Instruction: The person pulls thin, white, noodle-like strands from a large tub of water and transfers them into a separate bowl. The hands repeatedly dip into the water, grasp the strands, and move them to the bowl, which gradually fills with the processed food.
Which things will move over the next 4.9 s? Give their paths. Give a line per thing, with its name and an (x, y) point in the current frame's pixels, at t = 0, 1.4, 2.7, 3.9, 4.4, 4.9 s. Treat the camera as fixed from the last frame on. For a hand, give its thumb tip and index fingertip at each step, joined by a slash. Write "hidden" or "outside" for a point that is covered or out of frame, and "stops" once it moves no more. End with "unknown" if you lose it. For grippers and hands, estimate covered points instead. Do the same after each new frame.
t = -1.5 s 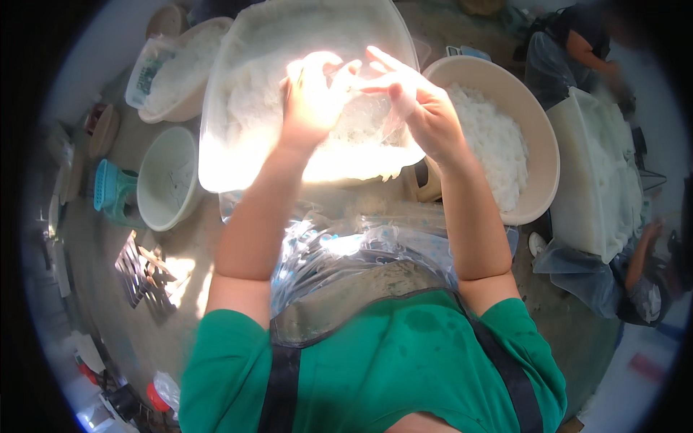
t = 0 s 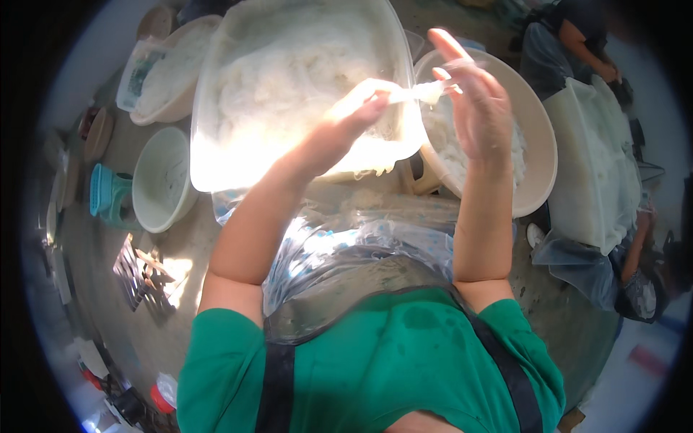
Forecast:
bunch of white noodle strands: hidden hidden (332, 141) (387, 95) (402, 97) (406, 96)
left hand: (384, 111)/(397, 104) (347, 174)/(353, 172) (297, 81)/(304, 92) (398, 142)/(390, 126) (401, 160)/(387, 137) (391, 121)/(400, 125)
right hand: (448, 75)/(436, 72) (370, 175)/(365, 162) (390, 165)/(398, 159) (381, 90)/(381, 101) (407, 83)/(398, 80) (414, 80)/(398, 83)

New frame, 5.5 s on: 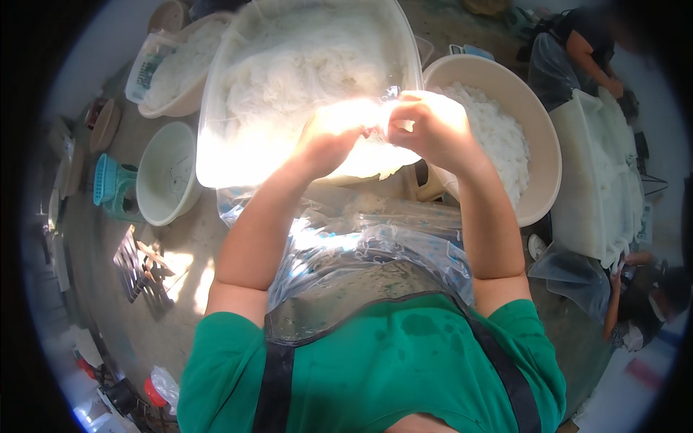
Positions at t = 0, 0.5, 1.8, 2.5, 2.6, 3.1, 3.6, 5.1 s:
bunch of white noodle strands: (381, 117) (403, 119) hidden hidden hidden hidden hidden hidden
bunch of white noodle strands: hidden hidden hidden (387, 149) (400, 128) (396, 100) (389, 96) (449, 114)
left hand: (365, 123)/(378, 125) (396, 147)/(404, 122) (334, 165)/(336, 157) (388, 142)/(392, 150) (401, 121)/(393, 137) (391, 98)/(385, 92) (410, 116)/(402, 105) (388, 140)/(402, 149)
right hand: (388, 129)/(393, 130) (408, 122)/(399, 116) (410, 175)/(414, 177) (403, 190)/(403, 180) (421, 130)/(425, 112) (397, 96)/(386, 78) (388, 100)/(378, 94) (483, 94)/(469, 86)

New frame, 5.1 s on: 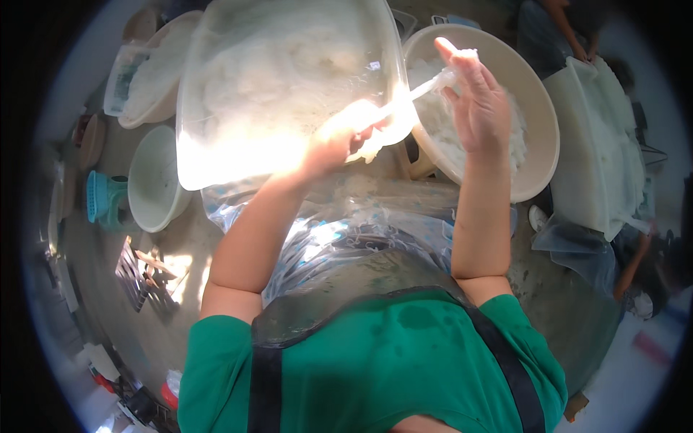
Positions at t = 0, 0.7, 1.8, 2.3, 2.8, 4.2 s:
bunch of white noodle strands: hidden hidden (354, 111) (382, 159) (335, 47) (393, 93)
left hand: (366, 120)/(383, 128) (403, 104)/(405, 108) (315, 38)/(331, 52) (376, 163)/(381, 158) unknown
right hand: (468, 61)/(451, 54) (464, 66)/(449, 65) (379, 157)/(384, 160) (385, 172)/(389, 168) (359, 73)/(351, 72) (398, 85)/(387, 84)

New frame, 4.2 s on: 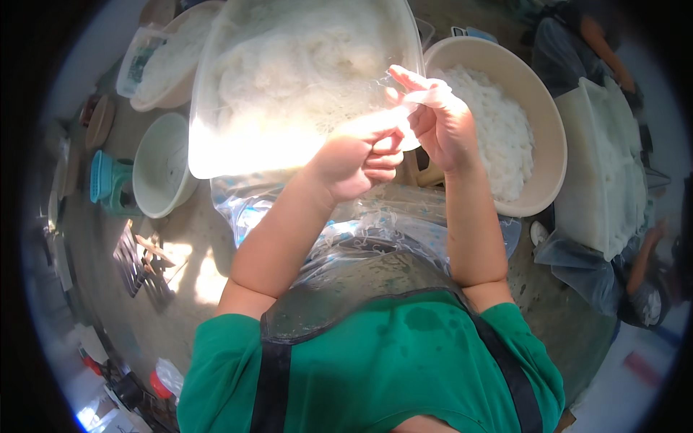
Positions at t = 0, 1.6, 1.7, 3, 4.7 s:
bunch of white noodle strands: (417, 101) (451, 116) (452, 118) hidden hidden
left hand: (392, 116)/(396, 135) (391, 140)/(397, 148) (391, 135)/(396, 147) (308, 103)/(316, 103) unknown
right hand: (422, 93)/(412, 92) (495, 77)/(490, 74) (497, 78)/(498, 78) (379, 117)/(376, 113) (436, 26)/(428, 20)

